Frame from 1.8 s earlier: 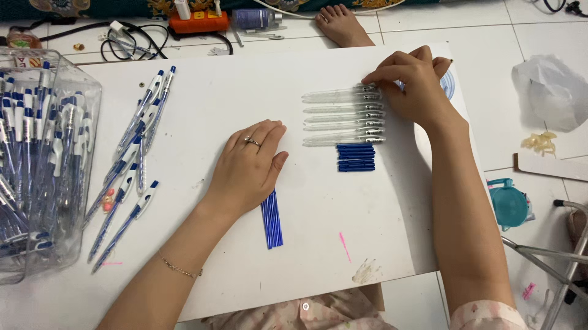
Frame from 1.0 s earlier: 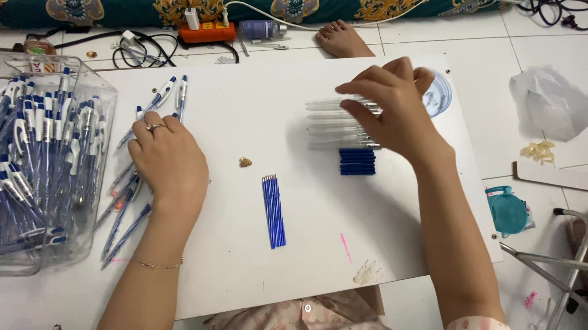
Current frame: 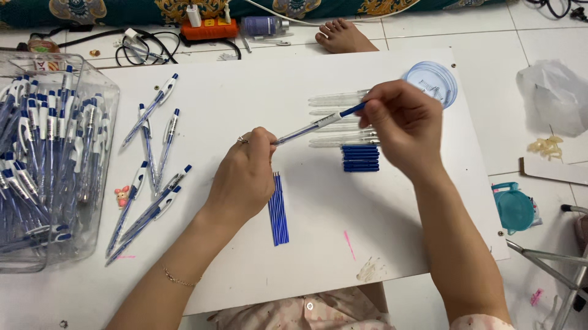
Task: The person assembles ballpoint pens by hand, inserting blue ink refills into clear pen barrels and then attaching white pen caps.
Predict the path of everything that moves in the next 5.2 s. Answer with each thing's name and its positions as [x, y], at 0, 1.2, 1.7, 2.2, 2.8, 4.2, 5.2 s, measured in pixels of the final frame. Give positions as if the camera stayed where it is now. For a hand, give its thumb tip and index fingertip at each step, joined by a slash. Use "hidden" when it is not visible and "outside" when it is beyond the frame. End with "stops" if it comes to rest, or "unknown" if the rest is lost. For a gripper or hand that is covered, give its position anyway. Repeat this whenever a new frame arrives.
clear pen barrel with white clip: [303, 131] [280, 116] [281, 116] [282, 116] [298, 163] [270, 163] [261, 145]
short blue pen plunger: [354, 109] [359, 176] [360, 174] [361, 174] hidden hidden [363, 176]
blue ink refill: hidden hidden hidden hidden hidden [337, 157] [294, 197]
left hand: [264, 146]/[272, 148] [250, 133]/[253, 135] [250, 135]/[254, 136] [252, 134]/[256, 136] [271, 152]/[282, 159] [285, 151]/[289, 151] [264, 133]/[263, 134]
right hand: [363, 98]/[364, 101] [375, 178]/[375, 174] [375, 176]/[377, 172] [376, 174]/[377, 167] [333, 165]/[319, 159] [335, 158]/[343, 149] [295, 200]/[284, 199]

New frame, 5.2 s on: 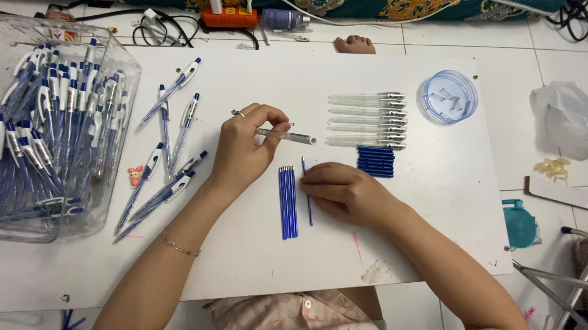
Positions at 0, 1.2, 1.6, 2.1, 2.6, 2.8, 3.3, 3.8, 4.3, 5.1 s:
clear pen barrel with white clip: [283, 136] [308, 170] [311, 132] [328, 145] [377, 71] [379, 72] [372, 79] [370, 88] [369, 93] [371, 88]
clear pen barrel with white clip: [170, 185] [170, 185] [170, 185] [170, 185] [170, 185] [170, 185] [170, 185] [181, 192] [192, 186] [359, 154]
blue ink refill: [307, 191] [314, 203] stops
left hand: [288, 124]/[286, 125] [322, 164]/[320, 161] [302, 144]/[311, 140] [309, 151]/[319, 139] [234, 180]/[222, 158] [220, 189]/[220, 162] [206, 179]/[208, 149] [209, 180]/[214, 154] [224, 159]/[217, 148] [320, 156]/[327, 146]
right hand: [311, 193]/[301, 191] [331, 164]/[325, 161] [456, 97]/[453, 95] [352, 146]/[348, 137] [403, 72]/[401, 68] [409, 75]/[404, 72] [409, 83]/[400, 76] [409, 89]/[395, 83] [407, 91]/[393, 83] [336, 145]/[337, 155]

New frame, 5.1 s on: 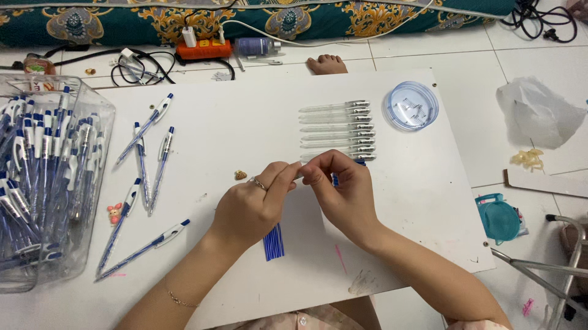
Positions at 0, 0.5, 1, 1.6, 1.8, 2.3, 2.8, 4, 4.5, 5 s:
clear pen barrel with white clip: [292, 178] [227, 170] [201, 176] [212, 178] [215, 177] [220, 179] [242, 191] [203, 176] stops
short blue pen plunger: hidden [325, 139] [297, 192] [345, 197] [345, 195] [344, 191] hidden hidden [351, 191] [351, 191]
blue ink refill: hidden [276, 161] [263, 156] [271, 162] [272, 162] [277, 164] hidden [284, 194] [272, 214] [268, 219]
left hand: [289, 176]/[295, 166] [265, 167]/[267, 165] [254, 156]/[254, 161] [263, 163]/[259, 166] [261, 165]/[261, 167] [265, 168]/[261, 169] [294, 187]/[285, 187] [253, 155]/[251, 163] [256, 158]/[256, 165] [258, 157]/[260, 164]
right hand: [302, 164]/[305, 173] [347, 139]/[350, 145] [310, 201]/[313, 195] [348, 199]/[356, 201] [349, 198]/[359, 201] [348, 197]/[358, 196] [298, 188]/[296, 190] [301, 196]/[297, 195] [287, 217]/[285, 215] [280, 223]/[281, 221]

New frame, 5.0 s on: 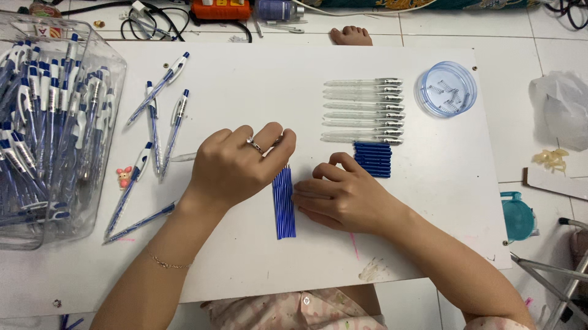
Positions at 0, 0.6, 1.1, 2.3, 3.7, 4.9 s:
clear pen barrel with white clip: [228, 148] [259, 152] [285, 144] [379, 57] [368, 72] [368, 72]
clear pen barrel with white clip: [175, 130] [175, 130] [175, 130] [183, 107] [218, 97] [258, 140]
blue ink refill: [293, 201] [309, 208] stops
left hand: [280, 130]/[281, 138] [309, 160]/[307, 171] [286, 139]/[305, 134] [196, 136]/[199, 126] [211, 114]/[215, 89] [278, 126]/[302, 121]
right hand: [296, 203]/[297, 201] [328, 158]/[302, 177] [450, 89]/[442, 78] [406, 59]/[397, 60] [398, 60]/[392, 56] [414, 106]/[416, 112]

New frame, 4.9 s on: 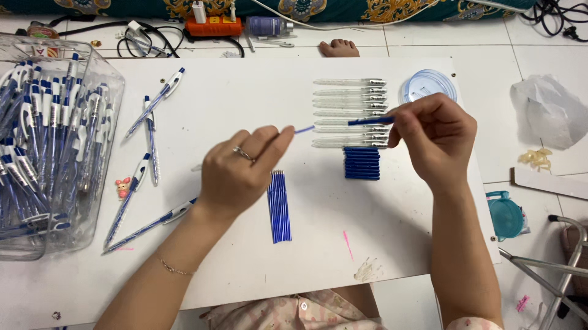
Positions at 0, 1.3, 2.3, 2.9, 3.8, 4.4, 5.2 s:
short blue pen plunger: [370, 121] [354, 187] [358, 188] [359, 201] [330, 244] [350, 201] [358, 183]
left hand: [267, 136]/[290, 130] [255, 136]/[283, 128] stops
right hand: [395, 113]/[398, 119] [366, 194]/[366, 194] [378, 194]/[373, 191] [364, 206]/[346, 207] [347, 238]/[334, 237] [367, 209]/[366, 208] [370, 189]/[377, 190]

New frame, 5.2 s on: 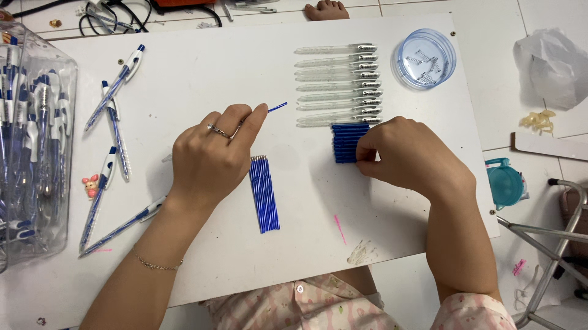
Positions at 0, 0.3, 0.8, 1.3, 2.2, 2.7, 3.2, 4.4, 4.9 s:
clear pen barrel with white clip: [216, 134] [222, 136] [244, 152] [226, 140] [218, 135] [218, 136] [220, 137] [256, 133] [293, 144]
blue ink refill: [277, 107] [284, 110] [324, 138] [431, 78] [266, 192] [263, 197] [273, 207] stops
left hand: [232, 121]/[260, 108] [240, 123]/[270, 112] [282, 141]/[296, 143] [256, 125]/[277, 125] [242, 124]/[271, 113] [246, 125]/[272, 115] [254, 127]/[274, 121] [269, 123]/[278, 124] [294, 159]/[294, 150]
right hand: [362, 168]/[369, 169] [362, 164]/[368, 166] [315, 140]/[312, 140] [406, 67]/[407, 79] [276, 196]/[274, 192] [272, 203]/[272, 197] [270, 204]/[271, 195] [429, 58]/[427, 38] [310, 142]/[301, 141]

